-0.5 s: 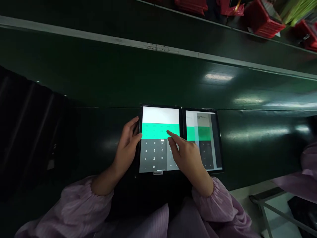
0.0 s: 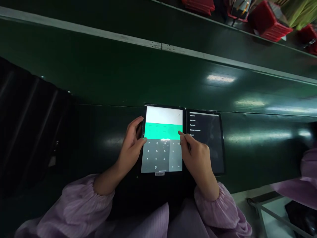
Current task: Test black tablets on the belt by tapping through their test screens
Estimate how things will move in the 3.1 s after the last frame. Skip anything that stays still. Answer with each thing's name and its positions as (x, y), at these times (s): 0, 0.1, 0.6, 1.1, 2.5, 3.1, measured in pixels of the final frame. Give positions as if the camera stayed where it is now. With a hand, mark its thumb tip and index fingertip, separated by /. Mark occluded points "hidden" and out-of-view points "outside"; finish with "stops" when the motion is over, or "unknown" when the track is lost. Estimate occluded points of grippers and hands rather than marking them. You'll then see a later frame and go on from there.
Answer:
black tablet with protective film: (163, 140) (163, 140) (162, 140) (165, 139) (175, 136) (173, 136)
left hand: (147, 137)/(142, 119) (147, 138)/(143, 119) (149, 140)/(143, 119) (148, 137)/(142, 118) (147, 120)/(145, 105) (146, 120)/(145, 104)
right hand: (180, 138)/(173, 135) (177, 141)/(169, 139) (181, 138)/(174, 133) (176, 139)/(169, 134) (216, 131)/(204, 139) (209, 134)/(200, 141)

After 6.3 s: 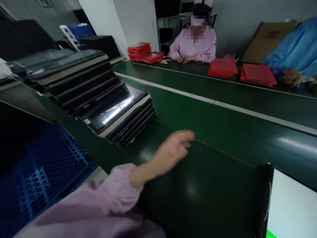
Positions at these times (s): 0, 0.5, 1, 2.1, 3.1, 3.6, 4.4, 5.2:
black tablet with silver edge: (113, 108) (117, 109) (116, 112) (183, 163) (183, 164) (209, 177) (202, 173) (203, 171)
left hand: (187, 153)/(193, 143) (85, 106)/(84, 116) (86, 128)/(93, 127) (111, 119)/(105, 118) (155, 154)/(155, 149) (158, 149)/(156, 139) (180, 136)/(177, 128) (146, 139)/(148, 135)

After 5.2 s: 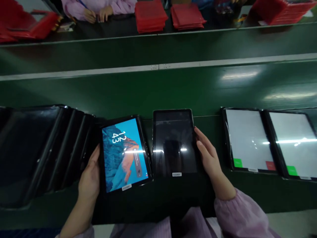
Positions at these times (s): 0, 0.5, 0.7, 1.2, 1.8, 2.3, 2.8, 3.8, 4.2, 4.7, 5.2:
black tablet with silver edge: (174, 143) (184, 143) stops
black tablet with protective film: (125, 154) (139, 151) (140, 150) stops
left hand: (92, 155)/(100, 144) (118, 148)/(119, 135) (119, 144)/(115, 128) (137, 142)/(118, 119) (125, 138)/(118, 123) (124, 139)/(117, 124) (127, 142)/(119, 123) (128, 144)/(120, 122) (125, 141)/(119, 122) (128, 138)/(119, 123) (131, 152)/(117, 126)
right hand: (196, 139)/(192, 128) (207, 139)/(202, 128) (185, 146)/(184, 144) (210, 150)/(207, 157) (196, 164)/(188, 168) (196, 173)/(194, 183) (197, 172)/(193, 182) (152, 174)/(155, 183) (135, 160)/(142, 160) (137, 186)/(147, 188) (143, 164)/(149, 164)

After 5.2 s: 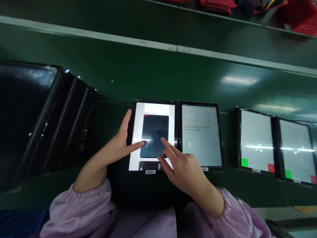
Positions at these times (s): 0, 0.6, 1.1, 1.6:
left hand: (144, 140)/(127, 109) (135, 127)/(126, 108) (130, 125)/(130, 128) (132, 123)/(128, 133)
right hand: (159, 154)/(161, 154) (158, 156)/(160, 159) (163, 161)/(164, 166) (164, 161)/(165, 169)

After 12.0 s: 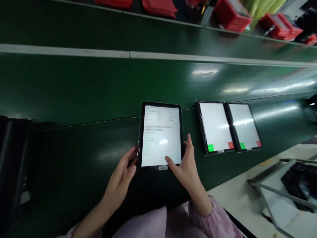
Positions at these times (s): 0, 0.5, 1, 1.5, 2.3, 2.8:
left hand: (135, 160)/(134, 148) (131, 161)/(134, 151) (136, 161)/(136, 153) (137, 157)/(138, 153) (138, 161)/(142, 153) (137, 160)/(141, 153)
right hand: (168, 153)/(188, 133) (170, 153)/(188, 129) (171, 164)/(191, 135) (157, 174)/(150, 167) (162, 171)/(156, 166) (183, 138)/(176, 135)

